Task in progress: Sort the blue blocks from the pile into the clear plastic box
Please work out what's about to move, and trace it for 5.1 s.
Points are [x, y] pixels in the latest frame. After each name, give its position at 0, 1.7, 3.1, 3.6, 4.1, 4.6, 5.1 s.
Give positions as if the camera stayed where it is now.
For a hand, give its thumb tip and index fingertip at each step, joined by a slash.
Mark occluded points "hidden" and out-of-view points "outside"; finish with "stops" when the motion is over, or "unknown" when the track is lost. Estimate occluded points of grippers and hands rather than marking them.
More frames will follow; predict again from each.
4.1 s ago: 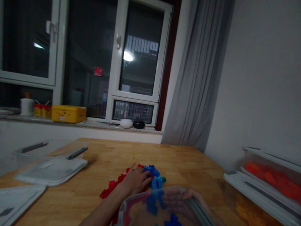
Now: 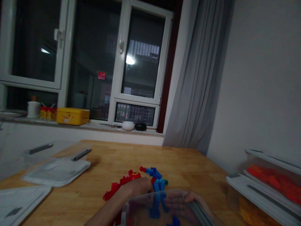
clear plastic box: [164, 213] hidden [163, 208] [163, 206] [164, 210] [165, 215] [164, 223]
dark blue square block: [155, 210] [160, 216] hidden hidden hidden hidden hidden
dark blue studded block: hidden hidden hidden hidden hidden [152, 221] outside
left hand: [149, 203]/[148, 206] [156, 207]/[157, 212] [150, 202]/[146, 202] [147, 188]/[150, 190] [145, 174]/[146, 175] [140, 218]/[146, 223] outside

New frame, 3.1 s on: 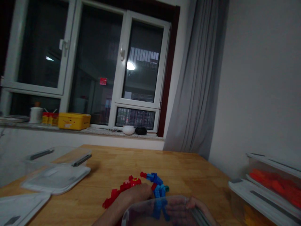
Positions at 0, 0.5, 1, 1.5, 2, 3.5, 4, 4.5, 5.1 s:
clear plastic box: [164, 215] [164, 214] [165, 217] [167, 223] outside outside outside outside outside
long light blue block: [159, 193] [159, 193] [159, 193] [159, 193] [159, 193] [159, 193] [160, 200] [157, 182] [160, 189]
left hand: [151, 210]/[146, 209] [148, 194]/[150, 196] [145, 179]/[146, 180] [140, 225]/outside outside unknown

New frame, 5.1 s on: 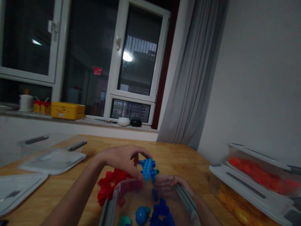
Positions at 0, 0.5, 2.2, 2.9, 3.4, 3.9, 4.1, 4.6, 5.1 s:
clear plastic box: [149, 205] [151, 205] [136, 208] stops
long light blue block: [148, 169] [151, 199] hidden hidden hidden hidden hidden hidden hidden
light blue flower-shaped block: hidden hidden [153, 174] [153, 174] [153, 174] [155, 169] [155, 167] [159, 149] [151, 168]
left hand: [143, 182]/[150, 159] [149, 195]/[157, 169] [114, 191]/[125, 176] [114, 193]/[125, 176] [113, 193]/[125, 177] [112, 194]/[122, 177] [113, 194]/[124, 177] stops

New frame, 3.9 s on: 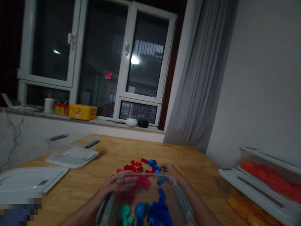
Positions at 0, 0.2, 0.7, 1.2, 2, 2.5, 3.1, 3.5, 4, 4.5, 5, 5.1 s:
light blue flower-shaped block: [162, 167] [163, 166] [168, 148] [159, 166] [156, 202] stops
light blue round block: hidden hidden hidden hidden hidden [158, 170] [157, 163] [152, 162] [144, 224] stops
small teal block: [165, 172] [165, 172] [165, 172] [165, 172] [165, 172] [165, 172] [165, 172] [165, 172] [165, 172] [165, 173] [163, 178] [163, 178]
right hand: [160, 174]/[158, 170] [160, 168]/[159, 164] [167, 145]/[165, 142] [157, 160]/[155, 156] [160, 175]/[158, 174] [158, 174]/[157, 174] [160, 162]/[158, 162] [156, 161]/[155, 160] [160, 157]/[159, 160] [165, 175]/[164, 174] [163, 177]/[163, 176] [163, 177]/[163, 176]

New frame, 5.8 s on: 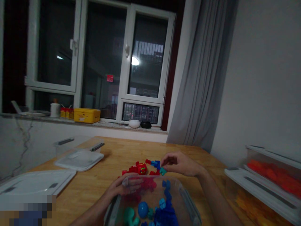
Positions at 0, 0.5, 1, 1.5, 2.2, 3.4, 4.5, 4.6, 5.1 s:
medium blue block: [166, 185] [166, 185] [166, 183] [166, 177] [162, 175] hidden hidden hidden hidden
dark blue block: [167, 195] [167, 195] [167, 195] [167, 195] [167, 195] [169, 195] [164, 185] [164, 185] hidden
right hand: [163, 169]/[161, 166] [162, 165]/[161, 164] [167, 187]/[168, 183] [170, 180]/[166, 175] [166, 183]/[160, 170] [168, 193]/[170, 190] [164, 185]/[163, 184] [164, 185]/[163, 184] [160, 171]/[158, 167]

